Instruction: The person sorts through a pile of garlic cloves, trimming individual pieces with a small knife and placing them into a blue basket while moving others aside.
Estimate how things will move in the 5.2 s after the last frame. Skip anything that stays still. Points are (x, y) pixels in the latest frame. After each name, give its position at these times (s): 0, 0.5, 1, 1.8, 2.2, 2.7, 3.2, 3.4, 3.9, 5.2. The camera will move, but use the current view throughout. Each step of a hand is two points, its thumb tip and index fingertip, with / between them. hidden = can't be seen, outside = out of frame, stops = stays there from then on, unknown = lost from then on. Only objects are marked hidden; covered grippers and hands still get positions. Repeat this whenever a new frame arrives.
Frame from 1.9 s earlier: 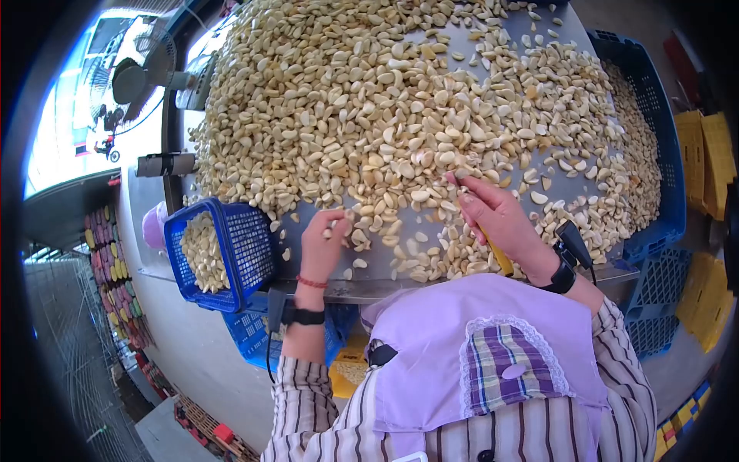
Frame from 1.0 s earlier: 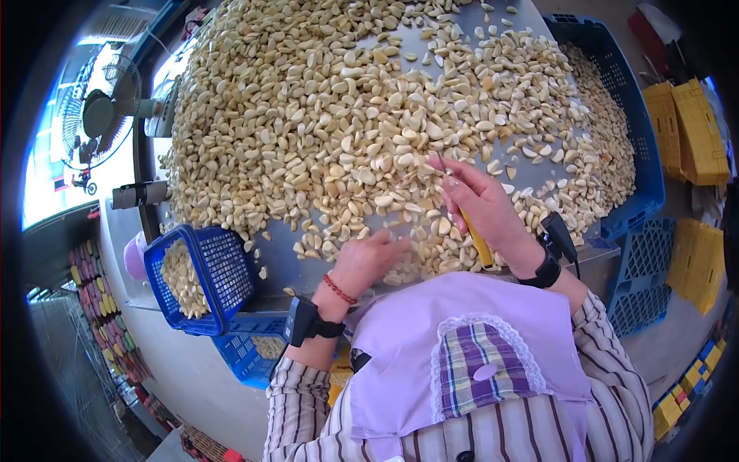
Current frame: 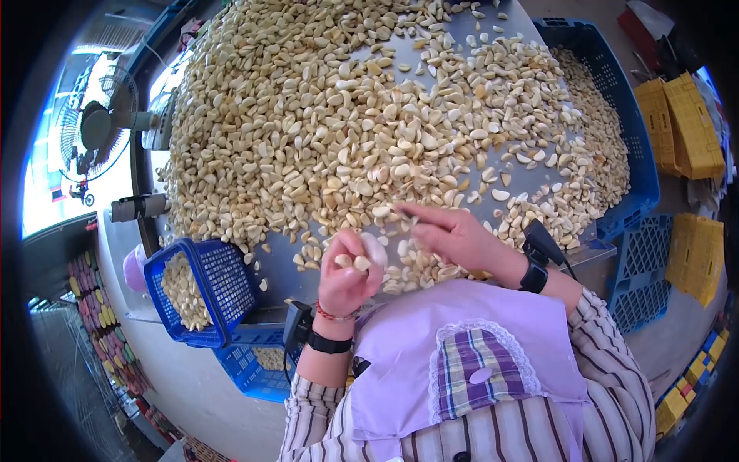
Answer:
small yellow-handled knife: (445, 234) (465, 225) (455, 236) (453, 231) (456, 226) (462, 220) (463, 218) (451, 215) (452, 231) (441, 235)
handful of peeled garlic cloves: (353, 262) (291, 241) (336, 255) (323, 220) (314, 198) (335, 187) (356, 176) (387, 198) (325, 245) hidden
left hand: (370, 263)/(362, 249) (289, 233)/(295, 224) (358, 247)/(358, 250) (367, 202)/(356, 189) (310, 177)/(325, 164) (377, 172)/(380, 157) (369, 175)/(365, 177) (401, 205)/(387, 197) (297, 240)/(309, 242) (246, 177)/(240, 175)
right hand: (418, 234)/(400, 208) (441, 190)/(427, 170) (425, 211)/(412, 189) (426, 207)/(416, 187) (430, 200)/(420, 183) (440, 189)/(427, 176) (436, 196)/(424, 178) (427, 226)/(413, 178) (432, 217)/(414, 188) (421, 203)/(406, 194)

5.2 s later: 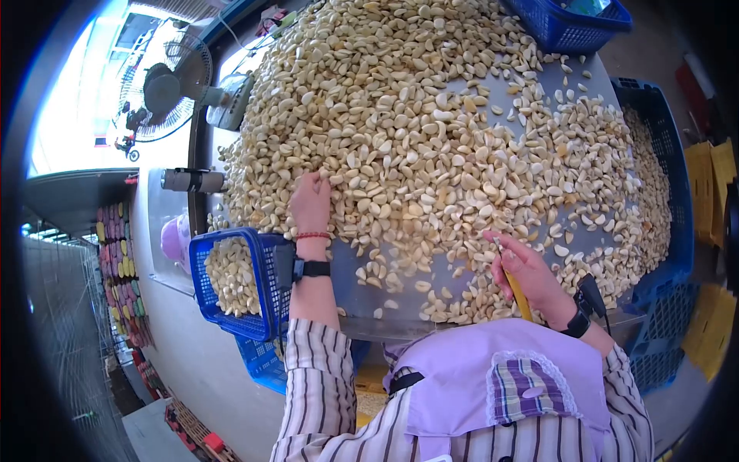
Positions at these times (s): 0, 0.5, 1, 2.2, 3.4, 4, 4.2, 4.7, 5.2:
small yellow-handled knife: (513, 283) (518, 273) (514, 274) (487, 284) (507, 279) (485, 278) (505, 281) (498, 266) (498, 272)
handful of peeled garlic cloves: hidden hidden hidden (445, 261) hidden (436, 270) (376, 249) (411, 239) (463, 262)
left hand: (326, 183)/(319, 179) (339, 225)/(345, 228) (379, 223)/(370, 215) (443, 269)/(440, 256) (388, 188)/(381, 180) (446, 274)/(439, 271) (380, 241)/(381, 241) (411, 245)/(407, 241) (461, 266)/(453, 258)
right hand: (504, 252)/(488, 238) (511, 236)/(490, 229) (500, 244)/(483, 231) (471, 294)/(462, 246) (491, 253)/(480, 228) (477, 273)/(461, 248) (487, 251)/(473, 229) (480, 275)/(473, 233) (479, 274)/(471, 231)

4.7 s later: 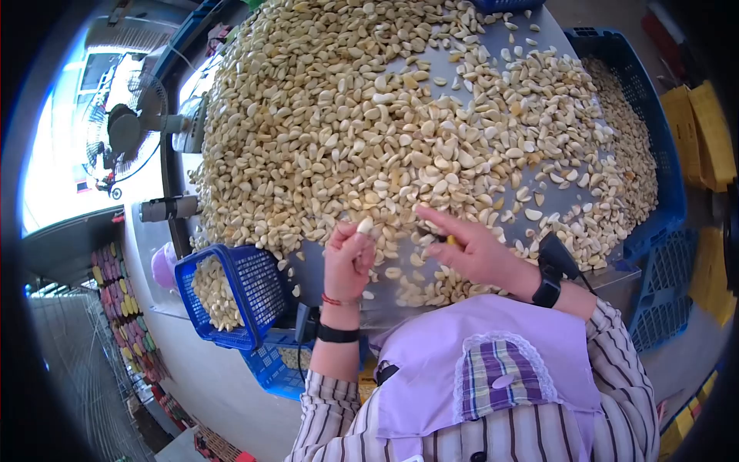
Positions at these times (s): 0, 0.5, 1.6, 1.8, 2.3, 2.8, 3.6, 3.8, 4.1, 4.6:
small yellow-handled knife: (453, 241) (453, 248) (466, 249) (446, 249) (460, 259) (467, 257) (446, 259) (448, 256) (474, 249) (465, 252)
handful of peeled garlic cloves: (364, 228) (413, 244) (344, 221) (383, 236) (316, 225) (346, 233) (409, 249) (415, 248) (274, 275) hidden
left hand: (364, 234)/(360, 231) (410, 248)/(402, 241) (357, 215)/(356, 213) (389, 238)/(384, 232) (330, 216)/(327, 209) (340, 213)/(334, 205) (394, 244)/(395, 243) (396, 244)/(400, 232) (261, 283)/(261, 274) (317, 252)/(301, 250)
right hand: (433, 254)/(422, 212) (432, 253)/(417, 210) (441, 238)/(427, 209) (427, 258)/(416, 214) (433, 240)/(418, 213) (437, 238)/(423, 212) (425, 272)/(415, 217) (428, 257)/(416, 213) (451, 219)/(435, 199) (443, 221)/(428, 206)

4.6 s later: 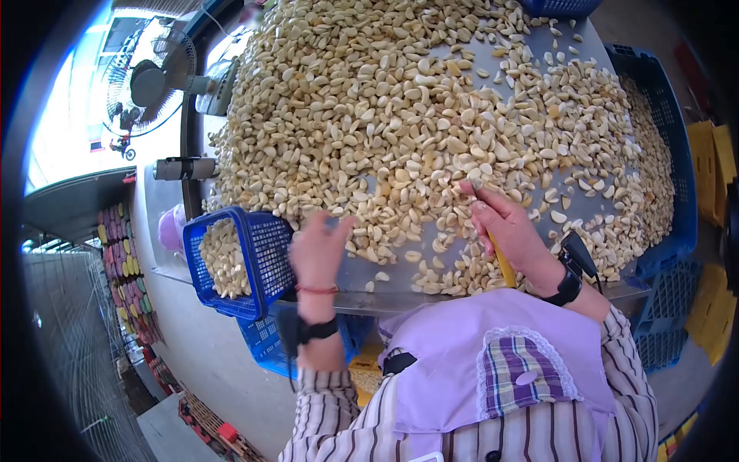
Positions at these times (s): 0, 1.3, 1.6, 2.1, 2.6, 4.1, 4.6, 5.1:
small yellow-handled knife: (495, 243) (496, 242) (500, 246) (504, 232) (501, 239) (501, 253) (508, 229) (510, 219)
handful of peeled garlic cloves: hidden hidden hidden hidden (387, 163) (467, 190) hidden hidden
left hand: (340, 225)/(323, 221) (316, 165)/(324, 162) (307, 117)/(312, 109) (319, 193)/(328, 182) (380, 164)/(381, 158) (466, 205)/(455, 200) (320, 147)/(315, 148) (292, 148)/(286, 142)
right hand: (478, 208)/(462, 191) (476, 209)/(461, 192) (481, 207)/(466, 190) (489, 195)/(472, 182) (484, 205)/(470, 189) (474, 213)/(460, 186) (490, 184)/(481, 165) (498, 190)/(487, 168)

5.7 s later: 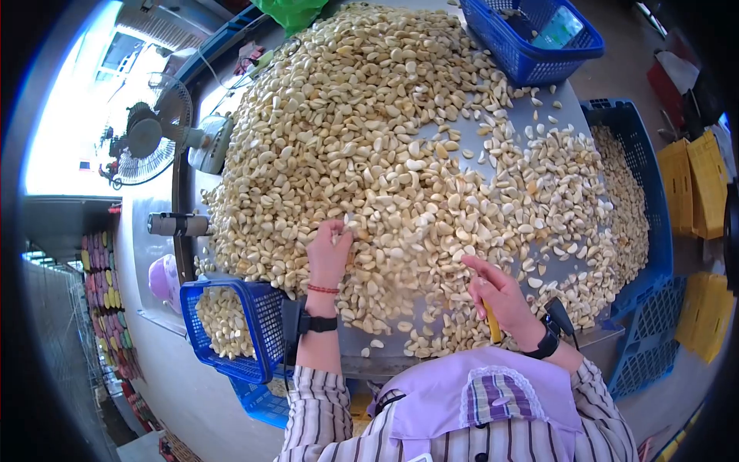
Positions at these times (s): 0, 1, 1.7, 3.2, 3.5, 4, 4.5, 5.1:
small yellow-handled knife: (488, 306) (488, 308) (489, 314) (488, 319) (487, 324) (468, 338) (484, 326) (478, 333)
handful of peeled garlic cloves: (341, 232) (393, 258) (371, 241) hidden hidden hidden hidden hidden
handful of peeled garlic cloves: hidden hidden hidden hidden (371, 285) (416, 356) (379, 280) (381, 330)
left hand: (346, 233)/(341, 224) (395, 258)/(390, 251) (384, 233)/(384, 226) (228, 316)/(215, 316) (372, 295)/(363, 286) (421, 353)/(421, 345) (382, 283)/(378, 273) (383, 325)/(377, 312)
right hand: (476, 284)/(465, 262) (478, 278)/(465, 257) (472, 288)/(460, 264) (477, 297)/(463, 269) (469, 303)/(458, 275) (447, 341)/(430, 315) (461, 316)/(448, 288) (453, 325)/(439, 300)

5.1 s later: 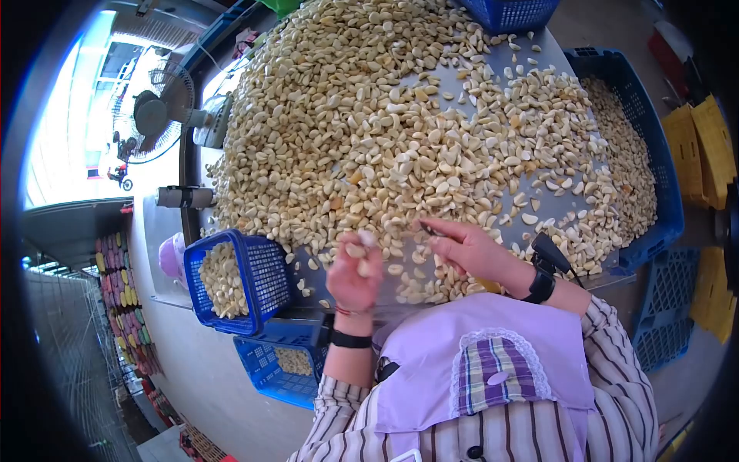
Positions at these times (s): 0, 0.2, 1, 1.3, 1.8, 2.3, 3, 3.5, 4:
small yellow-handled knife: (462, 258) (459, 257) (446, 257) (446, 261) (466, 253) (468, 249) (507, 227) (528, 229) (529, 233)
handful of peeled garlic cloves: (359, 256) (365, 254) (390, 243) (408, 259) (325, 226) hidden hidden hidden hidden
left hand: (360, 250)/(354, 237) (350, 222)/(342, 213) (387, 246)/(385, 238) (407, 259)/(402, 258) (306, 219)/(328, 206) (329, 194)/(329, 186) (406, 261)/(407, 251) (440, 249)/(445, 236) (425, 247)/(434, 235)
right hand: (432, 246)/(419, 223) (432, 242)/(419, 220) (426, 270)/(412, 225) (427, 272)/(405, 243) (443, 233)/(421, 220) (440, 235)/(426, 211) (493, 194)/(490, 167) (523, 196)/(517, 175) (525, 197)/(517, 183)

